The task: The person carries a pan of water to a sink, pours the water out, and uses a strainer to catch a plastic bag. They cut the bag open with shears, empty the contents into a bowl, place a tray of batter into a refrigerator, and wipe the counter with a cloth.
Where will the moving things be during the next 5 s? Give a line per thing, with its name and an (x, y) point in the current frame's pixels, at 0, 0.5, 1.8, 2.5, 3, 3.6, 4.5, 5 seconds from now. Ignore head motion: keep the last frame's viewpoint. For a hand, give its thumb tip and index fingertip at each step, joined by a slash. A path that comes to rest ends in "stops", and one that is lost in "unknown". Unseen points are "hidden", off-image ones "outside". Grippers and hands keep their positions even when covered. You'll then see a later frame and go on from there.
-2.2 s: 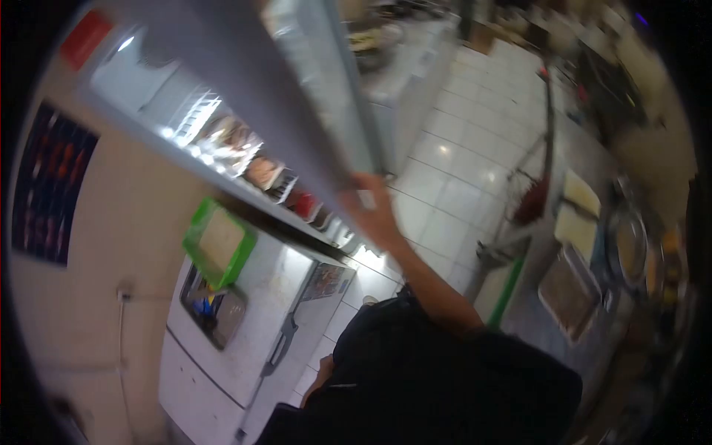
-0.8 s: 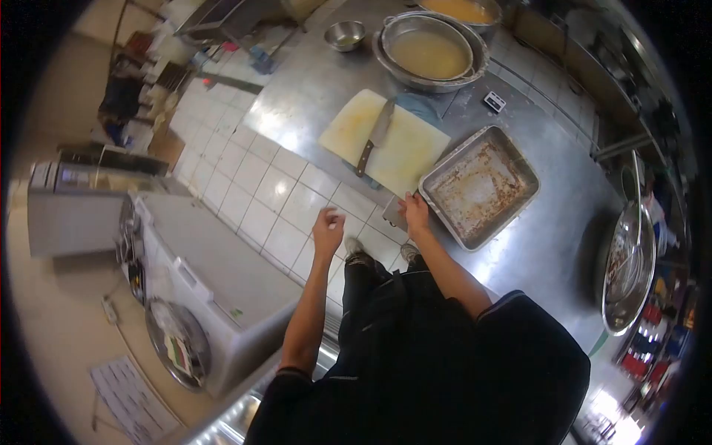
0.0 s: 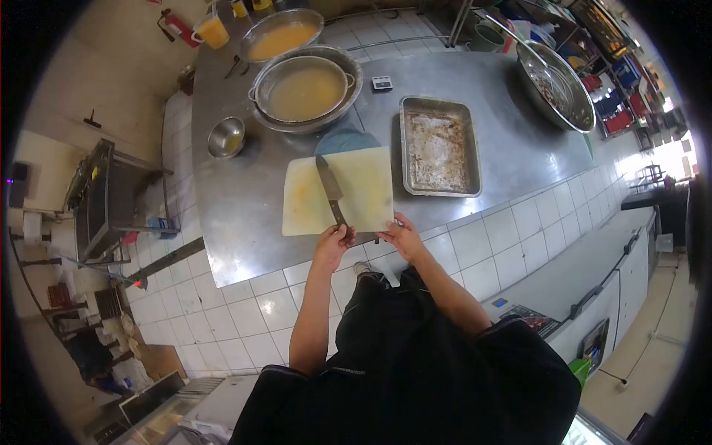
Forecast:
yellow-stained white cutting board: (338, 191) (418, 212) (625, 274) (637, 298) (643, 296) (640, 296) (634, 297) (634, 297)
dark-handled chef's knife: (332, 190) (311, 183) (484, 117) (490, 102) stops
left hand: (343, 225)/(347, 226) (335, 243)/(335, 239) (497, 131)/(492, 136) (548, 197)/(545, 193) (529, 244)/(528, 236) (567, 231)/(567, 224) (432, 292)/(427, 301) (427, 336)/(428, 337)
right hand: (390, 221)/(386, 215) (474, 259)/(469, 247) (615, 305)/(613, 305) (627, 310)/(626, 310) (636, 296)/(632, 297) (577, 261)/(574, 228) (506, 264)/(495, 269) (501, 230)/(503, 227)

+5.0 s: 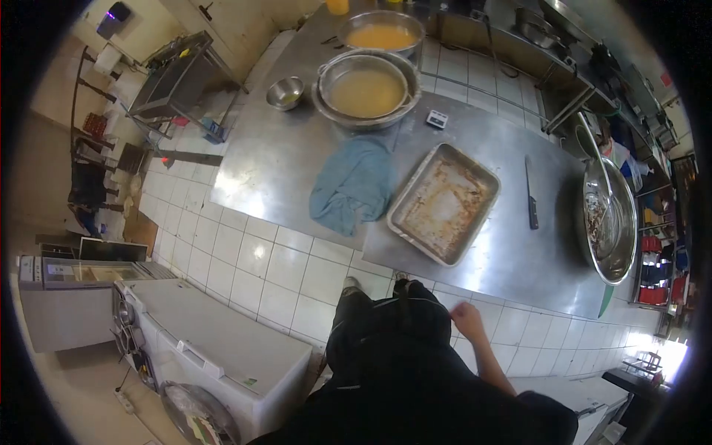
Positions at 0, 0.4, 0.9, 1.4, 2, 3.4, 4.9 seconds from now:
blue cloth: (353, 185) (353, 185) (353, 185) (353, 185) (353, 185) (367, 180) (206, 190)
left hand: (331, 354)/(333, 356) (312, 342)/(316, 345) (311, 349)/(313, 350) (310, 353)/(312, 353) (306, 358)/(308, 357) (367, 191)/(356, 174) (199, 179)/(197, 177)
right hand: (449, 312)/(455, 312) (412, 344)/(412, 338) (412, 330)/(412, 325) (415, 335)/(415, 330) (419, 347)/(418, 344) (447, 299)/(447, 293) (369, 278)/(372, 279)

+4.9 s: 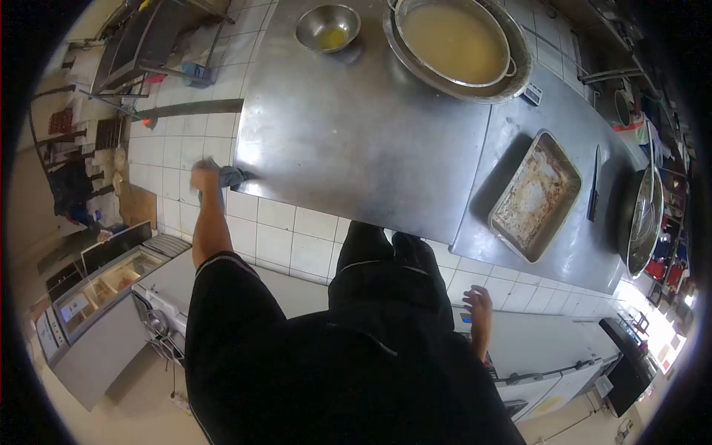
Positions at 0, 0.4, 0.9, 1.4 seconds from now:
blue cloth: (224, 178) (328, 126) (391, 132) (460, 198)
left hand: (210, 167)/(205, 163) (348, 171)/(360, 151) (408, 144)/(397, 109) (488, 209)/(490, 191)
right hand: (473, 292)/(472, 287) (472, 292)/(472, 286) (452, 334)/(452, 330) (473, 355)/(473, 351)

